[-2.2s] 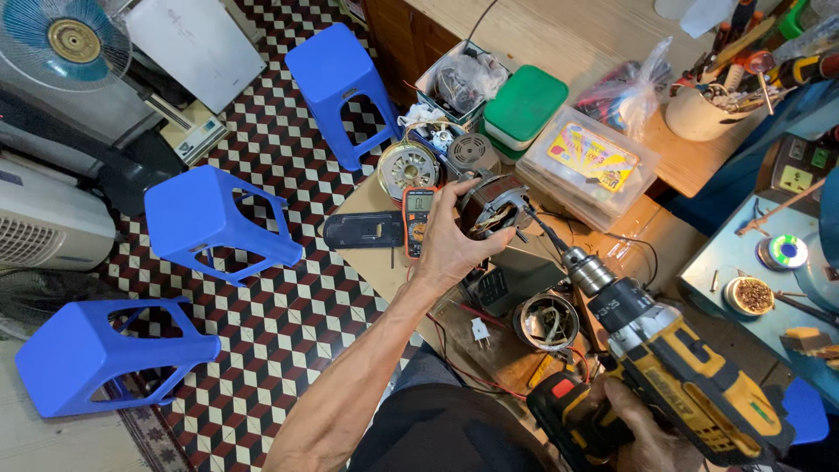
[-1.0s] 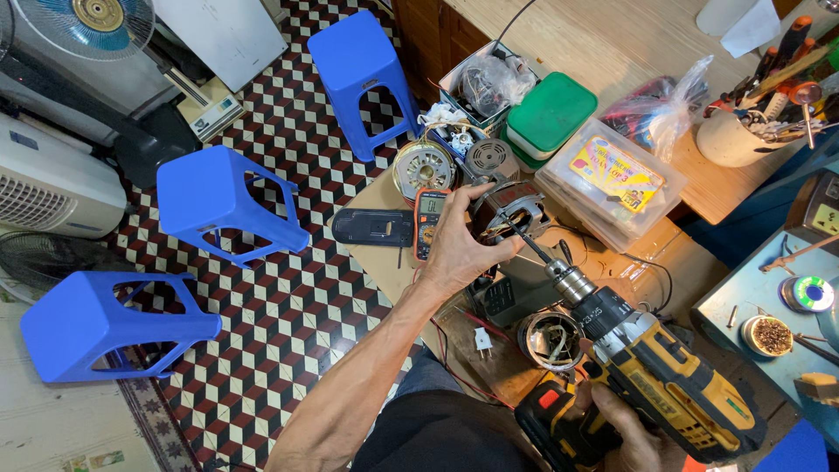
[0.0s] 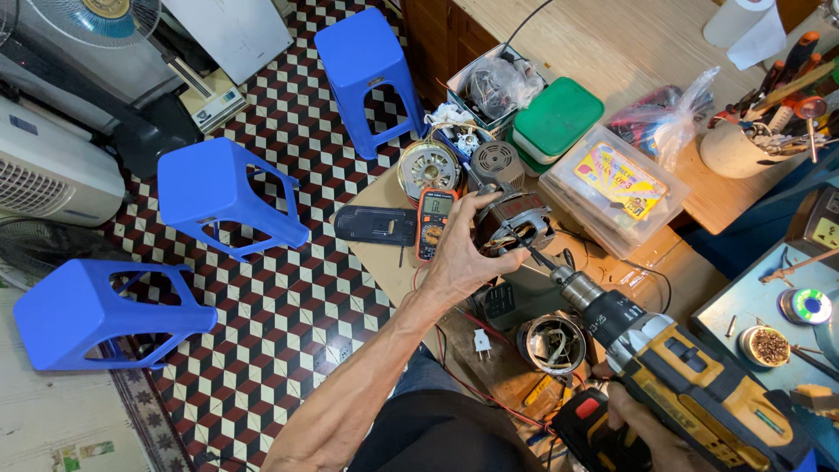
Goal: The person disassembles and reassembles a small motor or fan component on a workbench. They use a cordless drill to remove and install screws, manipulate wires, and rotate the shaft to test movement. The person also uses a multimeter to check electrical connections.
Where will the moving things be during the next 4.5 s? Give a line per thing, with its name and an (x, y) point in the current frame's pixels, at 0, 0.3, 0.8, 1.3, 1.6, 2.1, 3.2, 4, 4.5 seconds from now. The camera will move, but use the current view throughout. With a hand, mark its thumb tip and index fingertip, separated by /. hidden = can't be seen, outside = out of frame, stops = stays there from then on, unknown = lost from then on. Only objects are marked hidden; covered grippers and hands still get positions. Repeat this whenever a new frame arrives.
small fan motor: (513, 223) (514, 221) (517, 224) (521, 228) (524, 231) (520, 229) (517, 262) (510, 264) (519, 248)
yellow and black cordless drill: (675, 376) (667, 378) (669, 383) (669, 401) (668, 405) (653, 399) outside (640, 396) (640, 396)
long metal screw: (732, 325) (732, 325) (732, 325) (732, 325) (732, 325) (732, 325) (732, 325) (731, 351) (719, 338)
left hand: (524, 257)/(496, 195) (528, 256)/(499, 193) (532, 256)/(502, 193) (538, 260)/(508, 198) (540, 264)/(511, 199) (534, 264)/(506, 201) (522, 296)/(497, 235) (514, 299)/(489, 237) (520, 284)/(497, 225)
right hand: (603, 386)/(616, 361) (604, 385)/(617, 362) (603, 388)/(613, 368) (600, 391)/(608, 373) (597, 392)/(605, 378) (587, 394)/(597, 378) (636, 451)/(644, 443) (736, 352)/(757, 352) (722, 335)/(730, 352)

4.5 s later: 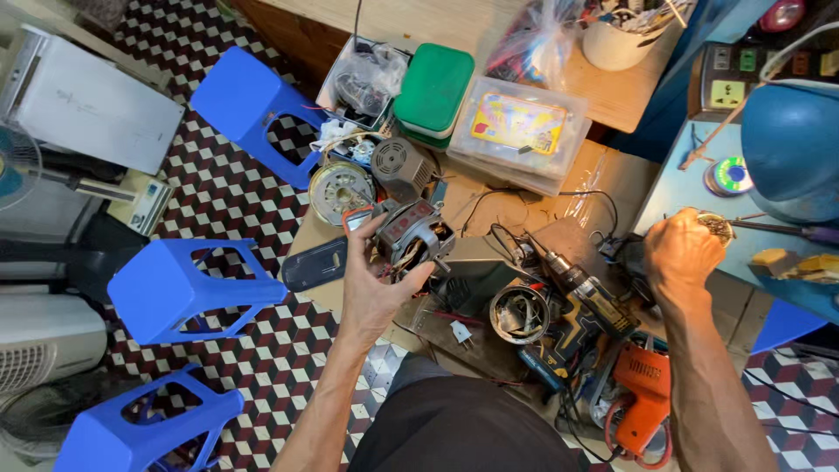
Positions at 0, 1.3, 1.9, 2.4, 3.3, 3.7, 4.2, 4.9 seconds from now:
small fan motor: (413, 236) (397, 244) (400, 245) (413, 245) (421, 248) (421, 252) (418, 243) (413, 247)
long metal screw: (665, 218) (431, 267) (432, 268) (432, 268) hidden hidden hidden hidden
left hand: (426, 272)/(386, 222) (401, 247)/(371, 232) (401, 246)/(381, 234) (411, 245)/(398, 234) (416, 253)/(403, 240) (416, 252)/(402, 244) (412, 240)/(395, 227) (408, 244)/(392, 228)
right hand: (662, 216)/(676, 230) (449, 273)/(441, 267) (391, 295)/(390, 294) (427, 278)/(426, 276) (411, 280)/(416, 275) (395, 306)/(407, 284) (712, 280)/(783, 285) (747, 266)/(761, 249)

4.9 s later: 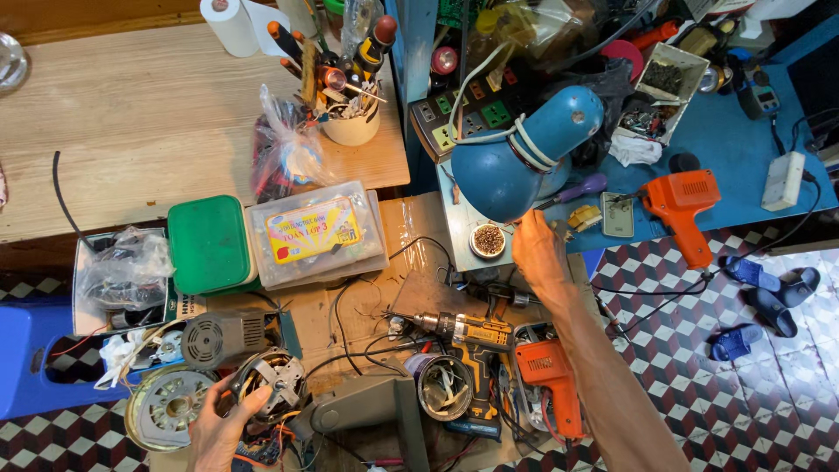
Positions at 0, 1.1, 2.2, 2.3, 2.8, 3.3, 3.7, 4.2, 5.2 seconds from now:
small fan motor: (271, 384) (261, 385) (266, 397) (264, 398) (254, 395) (253, 403) (255, 402) (252, 408) (257, 412)
left hand: (261, 389)/(239, 380) (248, 397)/(242, 374) (252, 407)/(244, 387) (251, 410)/(241, 389) (251, 405)/(239, 385) (244, 423)/(235, 389) (251, 426)/(239, 392) (253, 427)/(240, 392) (250, 435)/(228, 387)
right hand: (518, 229)/(518, 213) (302, 374)/(306, 370) (514, 252)/(519, 248) (525, 222)/(530, 222) (524, 177)/(524, 186) (341, 354)/(345, 366) (262, 369)/(280, 368) (252, 378)/(272, 368) (464, 351)/(479, 348)

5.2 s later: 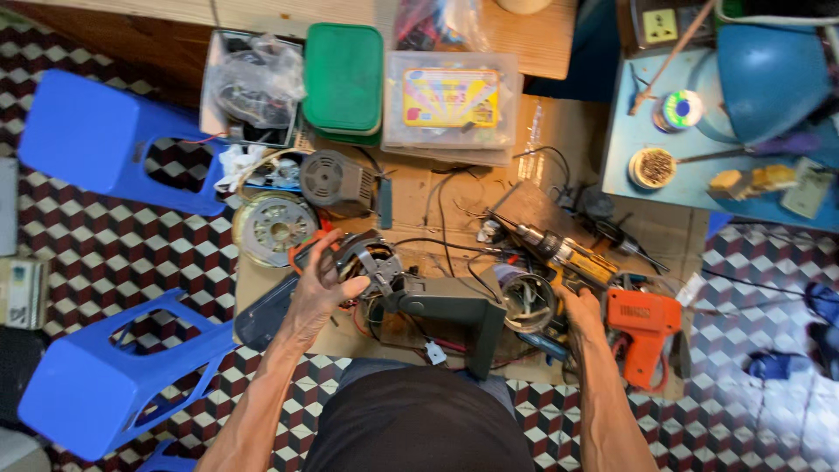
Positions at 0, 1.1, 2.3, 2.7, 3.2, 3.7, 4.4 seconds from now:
small fan motor: (367, 265) (359, 288) (365, 311) (386, 304) (384, 307) (400, 312) (419, 310)
grey plastic fan stand: (455, 307) (456, 315) (463, 355) (463, 355) (463, 355) (463, 355) (490, 385)
round blue tin can: (524, 299) (524, 299) (447, 236) (486, 266) (446, 231) (489, 282) (475, 299)
left hand: (364, 283)/(340, 234) (355, 310)/(336, 256) (361, 340)/(345, 272) (381, 336)/(367, 264) (379, 337)/(365, 268) (396, 347)/(383, 273) (416, 336)/(405, 269)
right hand: (549, 281)/(559, 284) (463, 339)/(509, 301) (477, 244)/(480, 236) (511, 269)/(520, 267) (467, 242)/(462, 239) (513, 287)/(515, 287) (437, 358)/(446, 324)

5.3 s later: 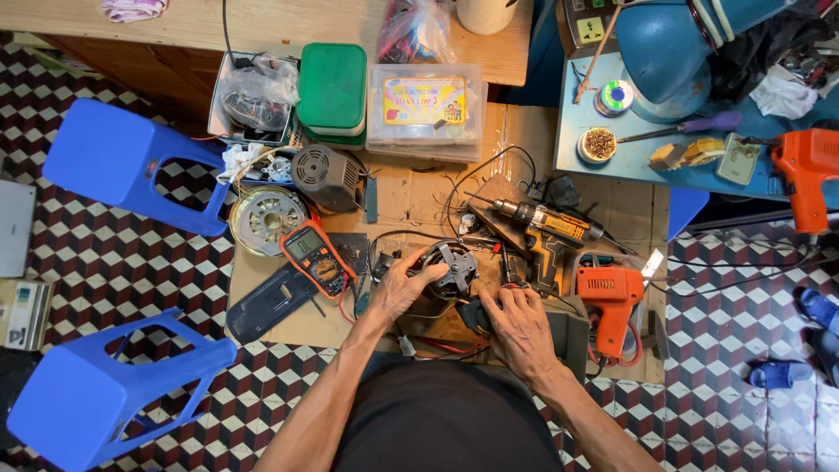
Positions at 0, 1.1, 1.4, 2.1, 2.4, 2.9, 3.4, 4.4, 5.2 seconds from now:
small fan motor: (448, 269) (448, 260) (449, 261) (443, 255) (440, 254) (435, 254) (449, 247) (453, 251) (454, 253)
yellow and black cordless drill: (552, 229) (552, 229) (552, 229) (537, 231) (540, 219) (542, 180) (681, 230) (576, 216) (539, 200)
grey plastic fan stand: (551, 334) (566, 309) (536, 306) stops
left hand: (443, 270)/(427, 248) (467, 277)/(435, 230) (464, 279)/(437, 234) (457, 265)/(423, 223) (465, 270)/(423, 230) (460, 272)/(418, 232) (474, 269)/(433, 224) (478, 274)/(442, 230) (479, 275)/(443, 233)
right hand: (500, 327)/(482, 286) (502, 316)/(488, 279) (518, 292)/(525, 252) (520, 255)/(527, 267) (527, 258)/(537, 254) (548, 224)/(549, 194) (640, 264)/(631, 234) (564, 262)/(565, 248) (545, 242)/(545, 231)

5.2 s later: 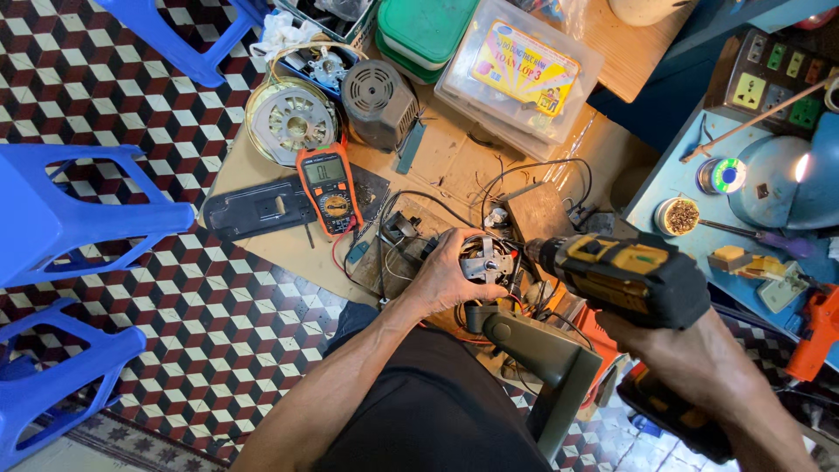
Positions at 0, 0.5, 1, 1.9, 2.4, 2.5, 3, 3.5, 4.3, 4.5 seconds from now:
small fan motor: (485, 261) (486, 267) (483, 273) (479, 276) (479, 277) (479, 277) (480, 276) (480, 272) (480, 266) (481, 265)
yellow and black cordless drill: (620, 278) (613, 252) (614, 256) (613, 264) (600, 267) (608, 258) (593, 252) (580, 255) (631, 362) (625, 359)
right hand: (599, 318)/(603, 305) (588, 291)/(578, 257) (583, 295)/(566, 255) (585, 306)/(576, 271) (580, 318)/(579, 278) (570, 304)/(561, 256) (594, 302)/(584, 273) (591, 298)/(607, 288) (597, 391)/(606, 361) (588, 384)/(598, 360)

